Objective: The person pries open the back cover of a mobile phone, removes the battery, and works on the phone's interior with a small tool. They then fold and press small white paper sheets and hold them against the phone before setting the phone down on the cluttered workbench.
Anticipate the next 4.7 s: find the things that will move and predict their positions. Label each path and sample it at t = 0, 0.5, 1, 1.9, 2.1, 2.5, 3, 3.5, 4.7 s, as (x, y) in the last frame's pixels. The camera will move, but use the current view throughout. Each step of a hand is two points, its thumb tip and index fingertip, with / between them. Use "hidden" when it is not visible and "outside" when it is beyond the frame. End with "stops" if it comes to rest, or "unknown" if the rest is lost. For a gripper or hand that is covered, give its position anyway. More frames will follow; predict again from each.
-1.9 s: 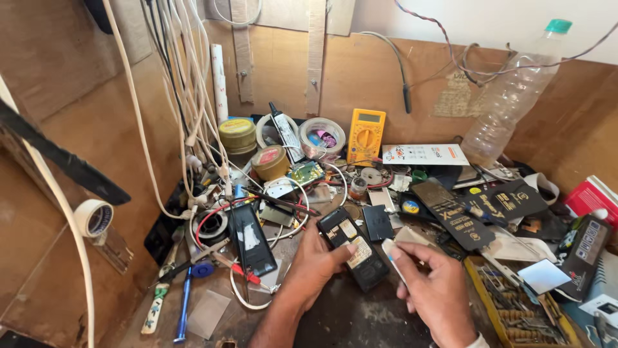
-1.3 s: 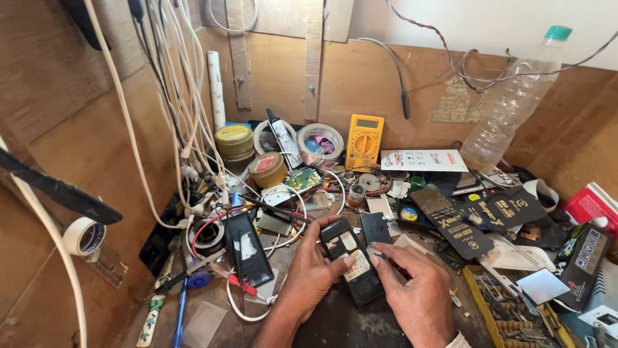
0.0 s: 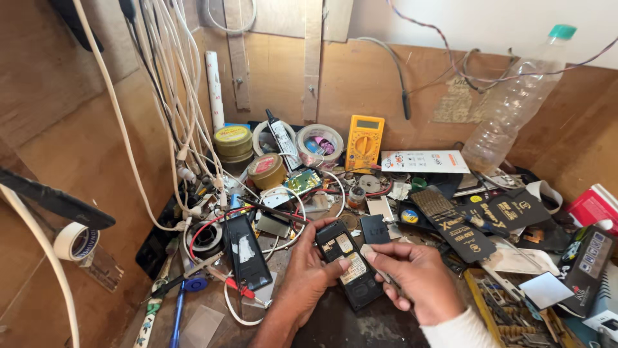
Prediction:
black mobile phone body: (350, 264) (353, 267) (355, 268) (357, 267) (356, 266) (349, 254) (347, 252) (346, 252) (344, 247)
small white and blue pry tool: (380, 269) (370, 243) (390, 268) (398, 282) (403, 286) (394, 271) (387, 267) (402, 278) (381, 260)
black phone back housing frame: (352, 269) (356, 272) (358, 273) (360, 272) (359, 271) (353, 259) (351, 257) (349, 256) (348, 252)
left hand: (352, 263)/(338, 221) (353, 267)/(340, 224) (357, 266)/(343, 224) (357, 266)/(342, 226) (355, 264)/(338, 227) (350, 256)/(342, 235) (348, 254)/(342, 233) (348, 253)/(345, 236) (352, 258)/(340, 228)
right hand: (370, 251)/(366, 251) (366, 247)/(368, 237) (379, 250)/(375, 249) (388, 267)/(383, 268) (391, 268)/(386, 267) (387, 267)/(388, 263) (383, 270)/(382, 253) (392, 263)/(383, 258) (378, 261)/(377, 248)

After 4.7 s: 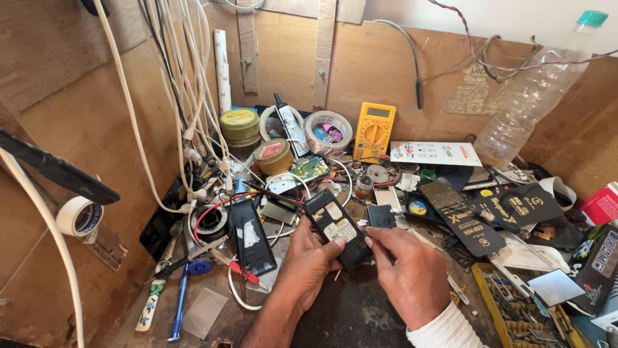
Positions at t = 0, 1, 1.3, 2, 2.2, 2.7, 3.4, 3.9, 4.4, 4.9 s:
black mobile phone body: (338, 229) (376, 252) (375, 231) (361, 245) (360, 246) (359, 246) (355, 245) (359, 248) (355, 237) (351, 233)
small white and blue pry tool: (373, 242) (423, 229) (422, 248) (393, 230) (375, 221) (377, 226) (371, 221) (385, 237) (396, 261) (393, 260)
black phone back housing frame: (342, 234) (380, 248) (371, 228) (359, 241) (358, 242) (357, 242) (353, 241) (357, 244) (353, 234) (351, 230)
left hand: (345, 240)/(335, 210) (371, 266)/(372, 228) (349, 233)/(352, 216) (351, 244)/(343, 204) (353, 245)/(343, 206) (352, 245)/(342, 206) (351, 246)/(342, 209) (352, 245)/(343, 209) (343, 228)/(346, 215) (338, 219)/(350, 208)
right hand: (370, 243)/(370, 230) (404, 229)/(402, 237) (399, 247)/(399, 258) (392, 226)/(393, 223) (377, 223)/(379, 212) (374, 229)/(376, 218) (370, 233)/(369, 223) (379, 228)/(374, 225) (363, 275)/(392, 239) (365, 272)/(373, 249)

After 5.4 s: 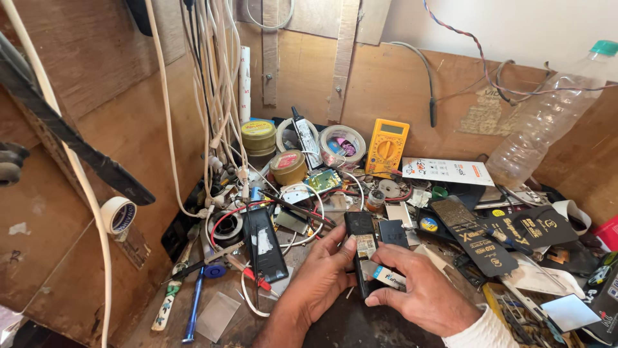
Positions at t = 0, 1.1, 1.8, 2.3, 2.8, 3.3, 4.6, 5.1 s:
small white and blue pry tool: (388, 276) (385, 240) (383, 235) (383, 238) (383, 241) (404, 256) (395, 266) (396, 291)
left hand: (355, 238)/(365, 224) (361, 254)/(353, 213) (362, 257)/(353, 214) (362, 257)/(352, 216) (360, 257)/(351, 218) (357, 253)/(356, 224) (358, 251)/(355, 222) (341, 231)/(355, 217)
right hand: (370, 302)/(371, 271) (384, 241)/(387, 233) (380, 234)/(382, 224) (371, 236)/(374, 227) (376, 230)/(376, 231) (397, 238)/(391, 234) (387, 247)/(378, 243) (377, 302)/(376, 273)

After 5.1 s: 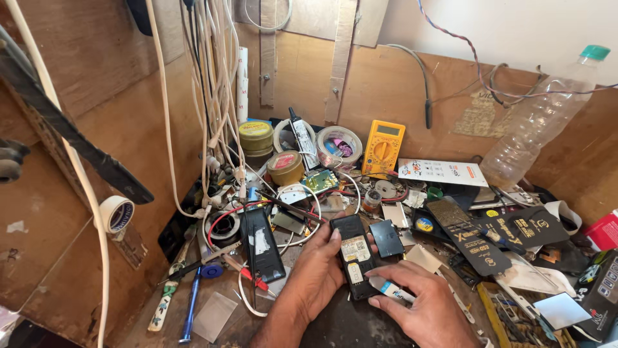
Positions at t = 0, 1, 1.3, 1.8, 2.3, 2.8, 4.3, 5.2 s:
small white and blue pry tool: (392, 290) (390, 284) (384, 286) (394, 281) (401, 275) (381, 265) (378, 220) (372, 219)
left hand: (338, 231)/(352, 217) (338, 227)/(350, 208) (341, 227)/(352, 211) (335, 227)/(350, 210) (336, 226)/(353, 214) (338, 225)/(349, 210) (342, 222)/(366, 219) (347, 225)/(372, 232)
right hand: (374, 302)/(373, 273) (370, 300)/(375, 275) (367, 304)/(371, 273) (374, 299)/(381, 268) (380, 289)/(386, 260) (343, 268)/(375, 247) (385, 226)/(381, 215) (385, 231)/(375, 216)

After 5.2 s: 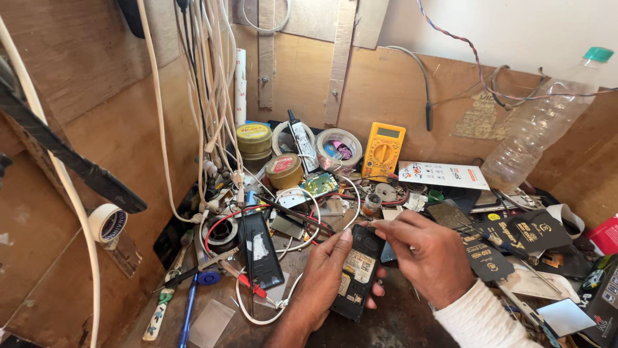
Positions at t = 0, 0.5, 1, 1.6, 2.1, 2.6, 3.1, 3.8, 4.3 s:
black mobile phone body: (356, 273) (357, 277) (361, 281) (358, 276) (358, 276) (358, 278) (360, 283) (352, 259) (354, 259)
small white and blue pry tool: (372, 224) (381, 233) (401, 244) (386, 232) (372, 227) (375, 230) (401, 245) (379, 299) (385, 294)
black phone back housing frame: (357, 269) (358, 273) (363, 277) (359, 272) (358, 272) (359, 274) (362, 279) (354, 256) (355, 256)
left hand: (347, 230)/(372, 237) (349, 236)/(375, 241) (354, 236)/(380, 242) (348, 233)/(376, 244) (349, 234)/(374, 248) (349, 235)/(373, 252) (352, 237)/(379, 257) (334, 232)/(357, 230) (338, 233)/(360, 231)
right hand: (385, 237)/(375, 221) (383, 236)/(378, 228) (394, 238)/(387, 236) (384, 236)/(382, 226) (382, 238)/(378, 225) (380, 242)/(377, 229) (386, 237)/(380, 235) (351, 310)/(360, 283) (357, 311)/(367, 286)

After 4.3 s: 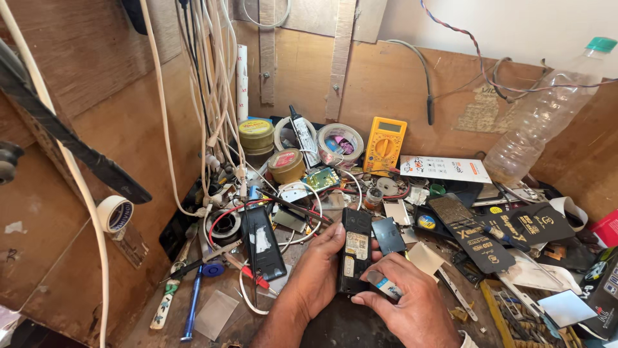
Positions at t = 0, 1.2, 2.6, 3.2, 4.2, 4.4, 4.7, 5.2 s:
small white and blue pry tool: (385, 284) (392, 266) (392, 267) (384, 266) (397, 287) (398, 287) (398, 289) (401, 275)
black phone back housing frame: (355, 247) (362, 249) (443, 253) stops
right hand: (358, 301)/(367, 277) (366, 270)/(372, 274) (395, 272)/(395, 259) (383, 270)/(387, 256) (383, 268)/(383, 269) (386, 268)/(385, 268) (390, 272)/(384, 268) (380, 271)/(388, 271)

